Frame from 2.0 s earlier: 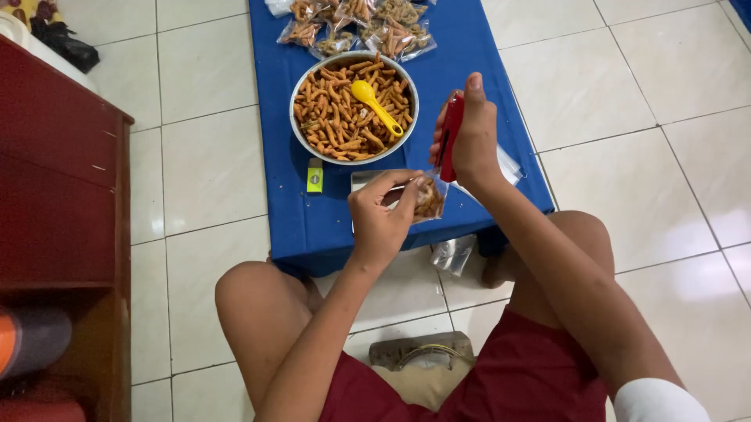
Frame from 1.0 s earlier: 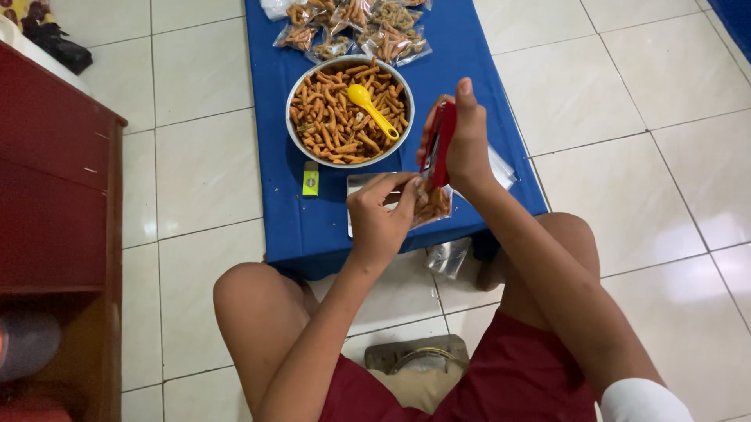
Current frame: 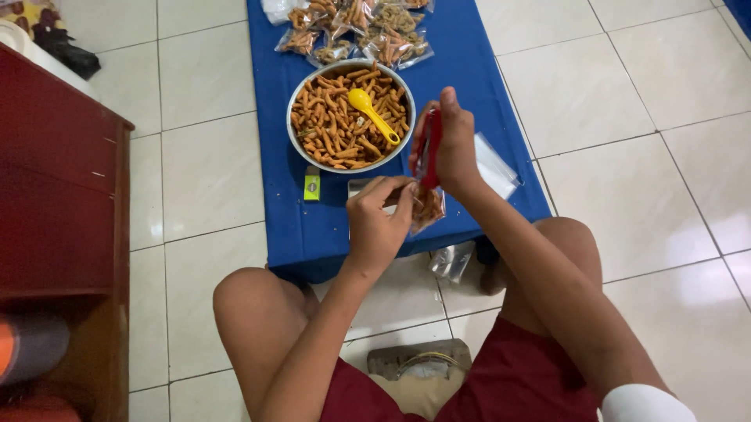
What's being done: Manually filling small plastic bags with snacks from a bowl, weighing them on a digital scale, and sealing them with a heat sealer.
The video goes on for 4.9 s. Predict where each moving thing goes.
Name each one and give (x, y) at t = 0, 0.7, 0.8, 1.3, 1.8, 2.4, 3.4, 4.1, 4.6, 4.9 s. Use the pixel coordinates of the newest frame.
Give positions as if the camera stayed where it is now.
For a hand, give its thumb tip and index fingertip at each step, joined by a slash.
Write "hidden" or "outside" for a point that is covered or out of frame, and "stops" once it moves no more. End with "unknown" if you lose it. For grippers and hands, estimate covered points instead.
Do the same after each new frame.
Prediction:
red stapler: hidden hidden hidden (644, 110) (483, 155) (470, 163) (524, 149) stops
small clear plastic snack bag: (427, 207) outside (354, 7) stops
small clear plastic snack bag: hidden hidden hidden hidden (451, 202) (444, 189) (444, 195) (425, 189) (416, 177) (422, 179)
left hand: (407, 185)/(415, 180) outside (366, 37)/(348, 36) (471, 220)/(481, 194) (458, 231)/(458, 227) (439, 213)/(444, 209) (428, 189)/(426, 187) (426, 188)/(418, 168) (394, 153)/(410, 166) (398, 159)/(416, 159)
right hand: (456, 87)/(418, 138) (491, 74)/(468, 113) (494, 71)/(471, 109) (477, 131)/(498, 139) (464, 168)/(467, 148) (469, 174)/(469, 155) (466, 145)/(470, 124) (447, 182)/(443, 182) (425, 160)/(421, 132) (429, 165)/(423, 149)

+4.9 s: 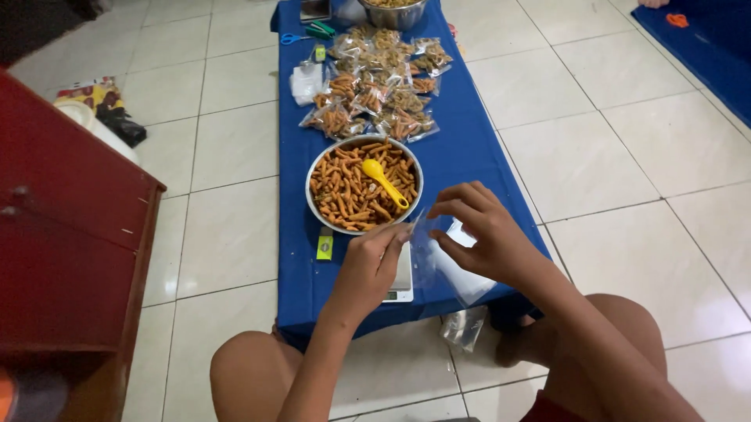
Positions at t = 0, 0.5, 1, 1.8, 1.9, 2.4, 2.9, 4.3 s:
small clear plastic snack bag: (425, 244) (425, 258) (405, 239) (373, 231) (374, 233) (348, 221) (304, 211) (311, 211)
yellow plastic spoon: (383, 181) (383, 181) (383, 181) (383, 181) (383, 181) (383, 181) (378, 174) (395, 192)
left hand: (403, 226)/(420, 226) (416, 232)/(425, 216) (424, 245)/(419, 207) (381, 213)/(360, 193) (382, 213)/(366, 200) (350, 199)/(324, 190) (295, 186)/(274, 189) (303, 186)/(289, 193)
right hand: (432, 231)/(426, 217) (428, 242)/(421, 241) (426, 254)/(405, 248) (398, 296)/(376, 230) (397, 300)/(378, 220) (404, 264)/(364, 222) (395, 202)/(397, 184) (403, 193)/(407, 187)

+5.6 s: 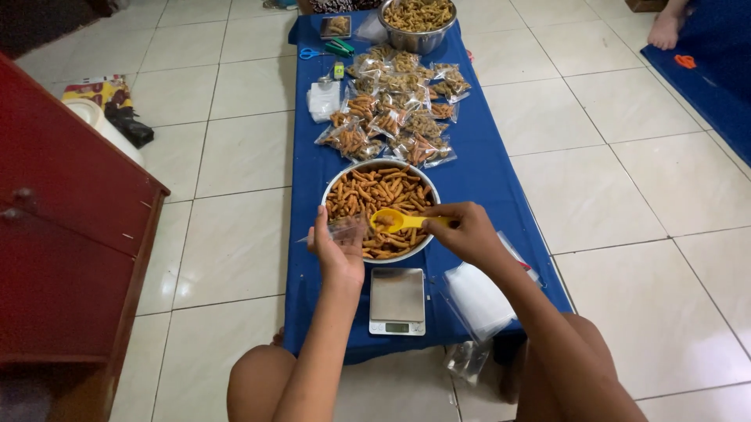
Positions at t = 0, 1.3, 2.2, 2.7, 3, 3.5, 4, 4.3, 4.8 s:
small clear plastic snack bag: (337, 232) (325, 224) (320, 232) (326, 231) (327, 232) (337, 227) (357, 224) (362, 224) (369, 207)
yellow plastic spoon: (402, 220) (405, 264) (404, 247) (402, 232) (407, 228) (412, 206) (410, 210) (404, 208) (385, 197)
left hand: (322, 209)/(315, 227) (297, 201)/(312, 221) (294, 207)/(308, 225) (302, 208)/(315, 226) (304, 209)/(316, 225) (312, 206)/(318, 222) (332, 200)/(331, 215) (346, 200)/(341, 221) (341, 195)/(356, 205)
right hand: (430, 225)/(424, 214) (416, 238)/(423, 241) (424, 250)/(429, 247) (420, 246)/(422, 235) (416, 233)/(423, 230) (428, 216)/(430, 210) (430, 212)/(431, 206) (421, 210)/(425, 206) (408, 196)/(400, 194)

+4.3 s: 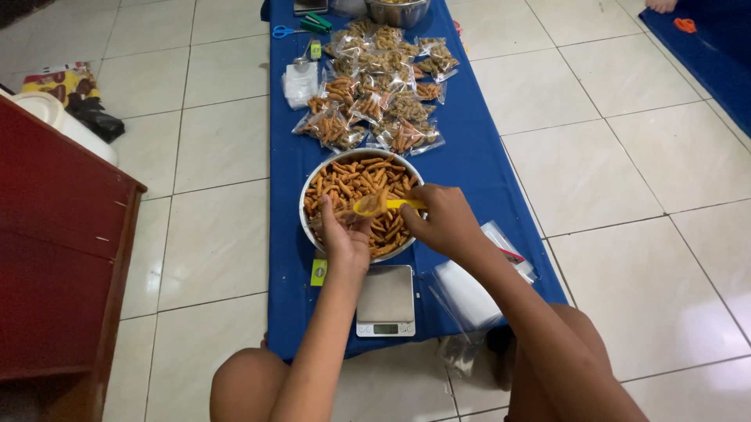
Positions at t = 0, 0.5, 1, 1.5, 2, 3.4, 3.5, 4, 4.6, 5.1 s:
small clear plastic snack bag: (346, 218) (351, 200) (348, 199) (350, 205) (345, 206) (300, 226) (303, 225) (307, 229) (315, 229) (319, 227)
yellow plastic spoon: (386, 204) (364, 194) (355, 187) (358, 192) (372, 179) (396, 206) (397, 216) (393, 223) (392, 225) (393, 200)
left hand: (326, 194)/(324, 215) (321, 189)/(339, 198) (317, 190)/(337, 200) (317, 195)/(339, 205) (316, 201)/(342, 195) (266, 224)/(290, 232) (269, 224)/(295, 227) (274, 226)/(301, 241) (281, 225)/(302, 242) (287, 221)/(307, 238)
right hand: (404, 206)/(409, 200) (389, 191)/(381, 189) (396, 194)/(370, 184) (397, 192)/(378, 191) (423, 186)/(398, 180) (411, 215)/(405, 201) (412, 222)/(405, 210) (403, 231)/(405, 217) (397, 228)/(397, 225) (407, 204)/(405, 196)

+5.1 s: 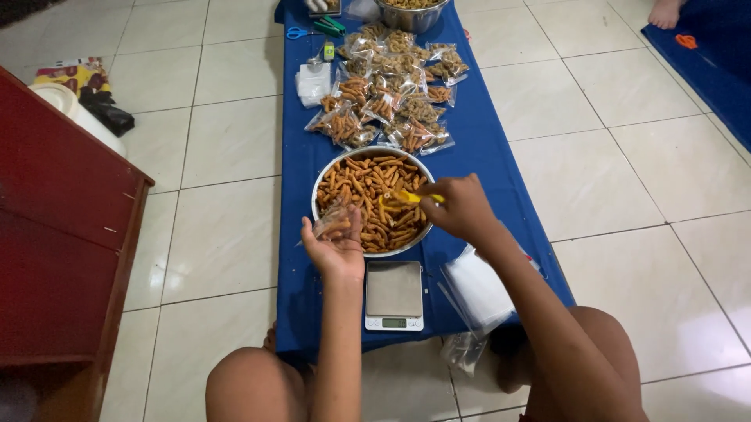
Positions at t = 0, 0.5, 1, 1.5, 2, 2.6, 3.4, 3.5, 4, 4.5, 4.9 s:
small clear plastic snack bag: (333, 222) (358, 216) (366, 206) (367, 199) (334, 200) (325, 207) (339, 207) (342, 208) (368, 203) (364, 196) (361, 199)
yellow plastic spoon: (407, 198) (419, 188) (396, 190) (391, 158) (399, 202) (393, 222) (406, 177) (408, 175) (397, 181) (400, 153) (400, 210)
left hand: (303, 215)/(321, 233) (327, 203)/(344, 207) (337, 204)/(349, 208) (332, 195)/(353, 204) (296, 200)/(321, 204) (289, 203)/(314, 205) (307, 201)/(327, 204) (311, 201)/(328, 205) (341, 202)/(350, 204) (333, 197)/(350, 203) (332, 197)/(348, 208)
right hand: (421, 203)/(418, 195) (442, 192)/(427, 183) (417, 201)/(403, 185) (426, 170)/(413, 166) (414, 211)/(410, 201) (405, 225)/(402, 218) (439, 185)/(426, 172) (442, 182)/(429, 169) (418, 192)/(408, 180) (430, 163)/(423, 155) (412, 194)/(398, 170)

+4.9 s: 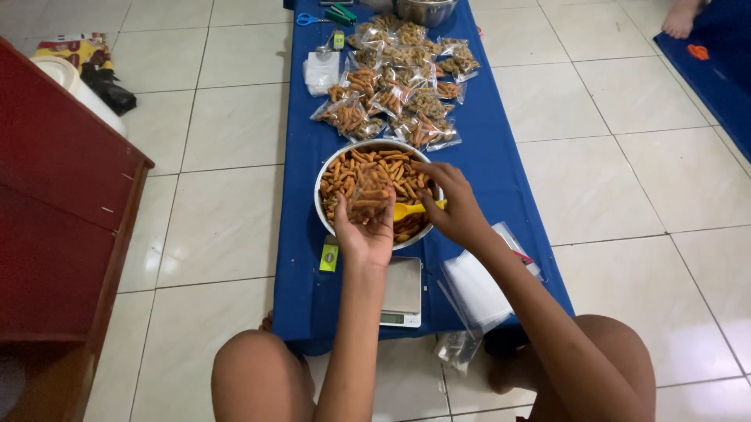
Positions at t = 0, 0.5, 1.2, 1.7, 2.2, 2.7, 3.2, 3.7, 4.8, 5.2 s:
small clear plastic snack bag: (370, 195) (401, 209) (439, 236) (437, 234) (453, 234) (451, 234) (448, 250) (413, 272) (395, 281) (395, 281)
yellow plastic spoon: (414, 209) (435, 239) stops
left hand: (340, 191)/(356, 203) (355, 200)/(379, 213) (436, 241)/(433, 233) (431, 240)/(411, 216) (450, 255)/(450, 222) (418, 244)/(430, 234) (433, 246)/(434, 239) (409, 252)/(412, 246) (356, 269)/(346, 270) (358, 273)/(347, 271)
right hand: (422, 192)/(409, 166) (428, 209)/(423, 208) (478, 230)/(475, 237) (455, 226)/(456, 235) (492, 203)/(472, 214) (485, 212)/(470, 216) (479, 225)/(460, 224) (438, 259)/(429, 233) (498, 276)/(493, 254) (500, 277)/(497, 255)

